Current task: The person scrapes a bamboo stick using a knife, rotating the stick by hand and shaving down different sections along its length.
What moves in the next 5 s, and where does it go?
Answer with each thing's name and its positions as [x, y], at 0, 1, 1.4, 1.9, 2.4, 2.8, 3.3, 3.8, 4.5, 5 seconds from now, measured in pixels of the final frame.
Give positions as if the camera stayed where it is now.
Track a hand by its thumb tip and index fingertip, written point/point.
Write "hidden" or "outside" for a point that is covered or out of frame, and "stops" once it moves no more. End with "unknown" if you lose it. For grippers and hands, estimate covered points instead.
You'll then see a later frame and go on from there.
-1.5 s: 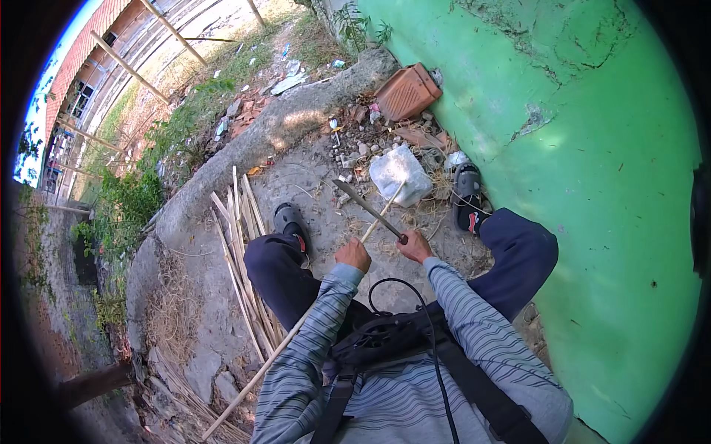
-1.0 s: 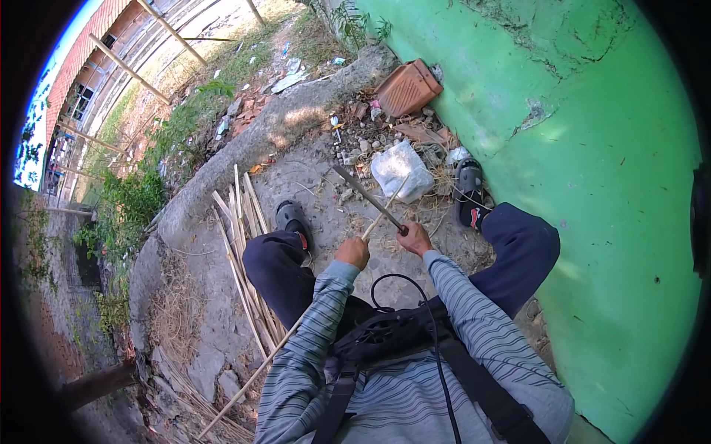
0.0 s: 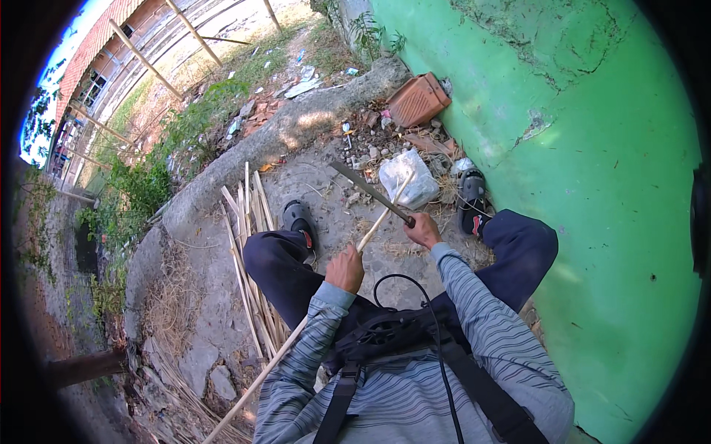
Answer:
long bamboo stick: [307, 320] [335, 278] [330, 284] [306, 295] [283, 225] [291, 209] [309, 212] [304, 213] [330, 252] [342, 257]
long knife with wooden handle: [373, 193] [379, 186] [382, 193] [393, 197] [390, 234] [394, 253] [395, 256] [393, 256] [393, 255] [402, 202]
left hand: [361, 254]/[352, 256] [338, 283]/[329, 283] [329, 292]/[319, 292] [309, 302]/[299, 303] [279, 233]/[290, 253] [291, 205]/[306, 213] [317, 205]/[319, 223] [305, 205]/[316, 225] [337, 221]/[343, 225] [349, 225]/[348, 223]
right hand: [402, 228]/[402, 224] [407, 223]/[409, 219] [413, 223]/[414, 218] [417, 228]/[421, 226] [420, 255]/[424, 250] [424, 264]/[426, 258] [424, 271]/[427, 267] [423, 271]/[425, 266] [422, 271]/[425, 265] [398, 226]/[403, 230]

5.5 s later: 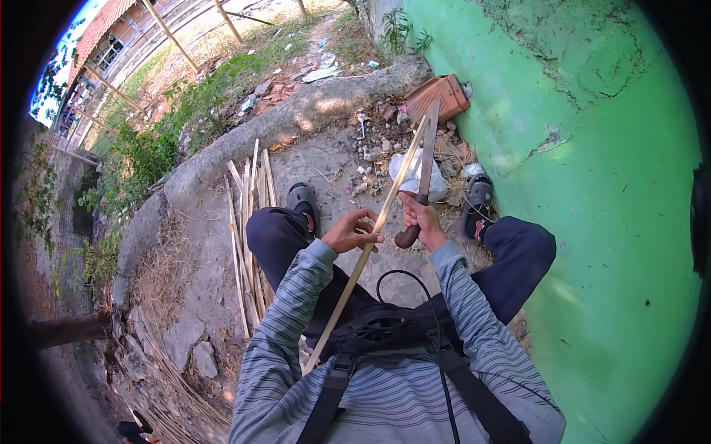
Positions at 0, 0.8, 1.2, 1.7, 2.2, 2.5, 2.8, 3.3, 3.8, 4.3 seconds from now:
long bamboo stick: [369, 248] [359, 254] [340, 226] [267, 285] [270, 292] [275, 296] [277, 298] [272, 300] stops
long knife with wooden handle: [427, 172] [447, 160] [392, 207] [373, 208] [352, 217] [358, 218] [359, 218] [346, 228] [346, 224] [348, 220]
left hand: [383, 238]/[378, 225] [366, 261]/[360, 274] [351, 229]/[344, 226] [336, 244]/[323, 245] [349, 246]/[344, 248] [351, 247]/[346, 249] [346, 250]/[343, 252] [339, 255]/[335, 256] [346, 252]/[341, 253] [351, 252]/[347, 253]
right hand: [403, 195]/[400, 195] [423, 181]/[417, 183] [391, 236]/[395, 238] [375, 242]/[381, 247] [364, 259]/[372, 263] stops

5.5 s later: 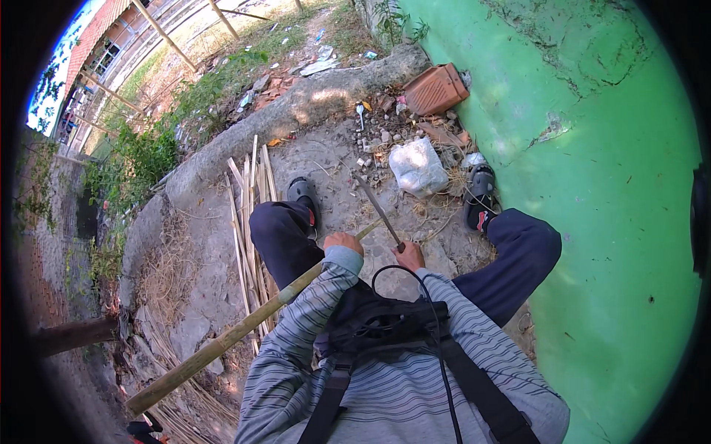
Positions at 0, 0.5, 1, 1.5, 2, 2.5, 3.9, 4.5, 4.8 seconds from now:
long bamboo stick: [274, 304] [277, 305] [282, 313] [282, 319] [278, 315] [283, 319] [288, 320] [277, 311] [276, 314]
long knife with wooden handle: [381, 214] [356, 214] [362, 214] [359, 213] [350, 216] [362, 214] [356, 218] [353, 219] [346, 223]
left hand: [354, 246]/[349, 247] [352, 250]/[347, 249] [353, 253]/[350, 252] [359, 253]/[355, 253] [352, 256]/[347, 256] [352, 261]/[348, 263] [353, 264]/[350, 261] [344, 260]/[339, 260] [342, 263]/[338, 264]
right hand: [392, 249]/[400, 250] [372, 253]/[379, 254] [378, 252]/[386, 253] [374, 252]/[382, 254] [369, 255]/[377, 257] [380, 253]/[389, 254] [376, 253]/[386, 255] stops

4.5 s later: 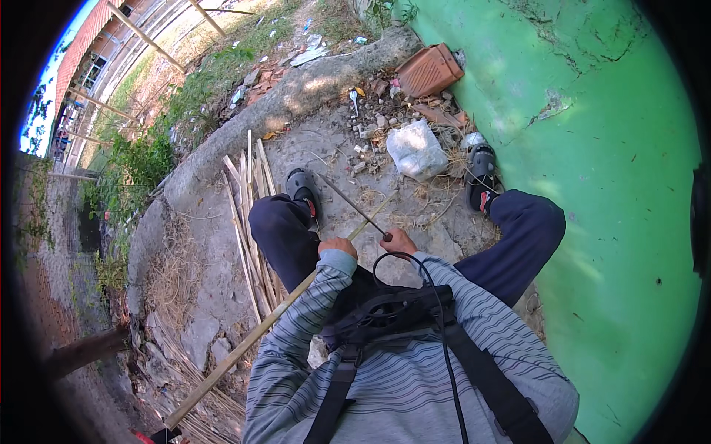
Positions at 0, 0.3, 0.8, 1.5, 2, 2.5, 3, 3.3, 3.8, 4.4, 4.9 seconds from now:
long bamboo stick: [283, 306] [282, 309] [282, 307] [278, 310] [279, 308] [278, 314] [279, 312] [293, 286] [327, 263] [300, 268] [286, 241]
long knife with wooden handle: [354, 206] [347, 212] [365, 205] [354, 204] [377, 195] [386, 191] [397, 191] [405, 191] [420, 151] [403, 183] [400, 188]
left hand: [348, 250]/[343, 250] [346, 252]/[342, 254] [344, 251]/[341, 253] [330, 265]/[325, 269] [316, 280]/[306, 284] [309, 290]/[298, 295] [293, 304]/[283, 309] [292, 291]/[291, 297] [326, 272]/[320, 273] [330, 250]/[326, 243] [343, 204]/[343, 203]
right hand: [381, 242]/[388, 243] [379, 245]/[386, 244] [389, 239]/[395, 240] [384, 238]/[388, 238] [399, 228]/[406, 228] [407, 227]/[412, 227] [411, 224]/[417, 224] [397, 209]/[399, 214] [397, 183]/[394, 184] [388, 202]/[391, 208] [393, 213]/[397, 217]

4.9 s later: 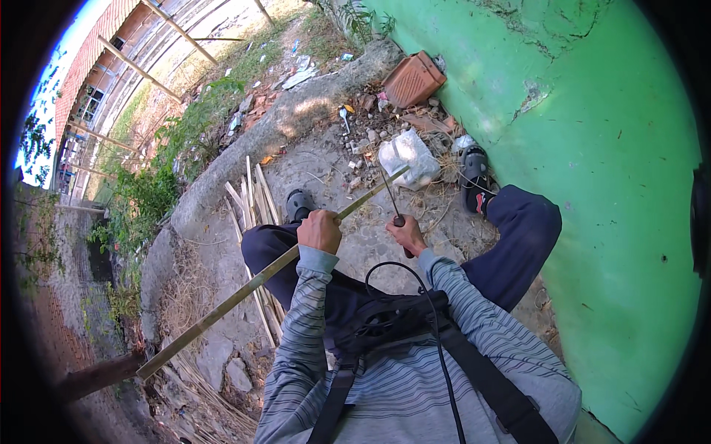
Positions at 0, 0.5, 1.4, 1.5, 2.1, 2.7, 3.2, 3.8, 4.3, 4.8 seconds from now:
long bamboo stick: [284, 260] [294, 274] [294, 279] [294, 280] [297, 278] [295, 275] [295, 275] [302, 277] [300, 281] [298, 282]
long knife with wooden handle: [392, 200] [364, 189] [346, 201] [349, 198] [382, 187] [364, 190] [366, 190] [352, 198] [356, 197] [383, 184]
left hand: [335, 220]/[335, 220] [338, 233]/[338, 231] [335, 239]/[336, 238] [335, 240]/[335, 239] [337, 239]/[337, 238] [334, 240]/[333, 235] [337, 241]/[334, 230] [346, 234]/[340, 233] stops
right hand: [387, 224]/[392, 228] [383, 234]/[389, 231] [383, 234]/[389, 231] [382, 234]/[388, 231] [399, 225]/[406, 224] [390, 229]/[393, 227] [390, 230]/[397, 230] [385, 233]/[390, 232] [388, 231]/[391, 227] [403, 223]/[406, 222]

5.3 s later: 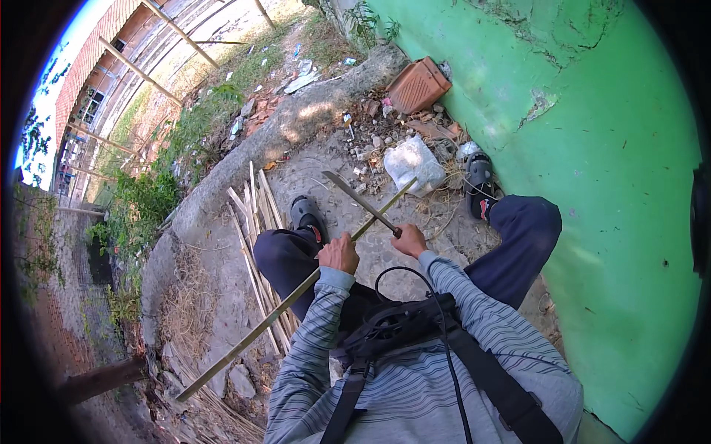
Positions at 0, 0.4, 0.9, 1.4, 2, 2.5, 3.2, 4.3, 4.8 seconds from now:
long bamboo stick: [302, 287] [300, 292] [304, 290] [306, 291] [308, 290] [307, 294] [314, 305] [315, 304] [309, 309]
long knife with wooden handle: [363, 202] [354, 207] [348, 211] [350, 205] [374, 192] [384, 188] [353, 201] [364, 178] [422, 193]
left hand: [350, 244]/[345, 244] [346, 247]/[344, 246] [350, 246]/[347, 243] [350, 250]/[347, 245] [354, 250]/[353, 243] [355, 251]/[353, 244] [364, 240]/[361, 236] [338, 272]/[333, 269] [322, 290]/[319, 297]
right hand: [392, 240]/[397, 236] [390, 240]/[395, 238] [381, 246]/[390, 245] [381, 242]/[389, 241] [392, 231]/[399, 234] [399, 226]/[406, 227] [385, 233]/[392, 232] [393, 217]/[399, 216] [427, 222]/[433, 228]

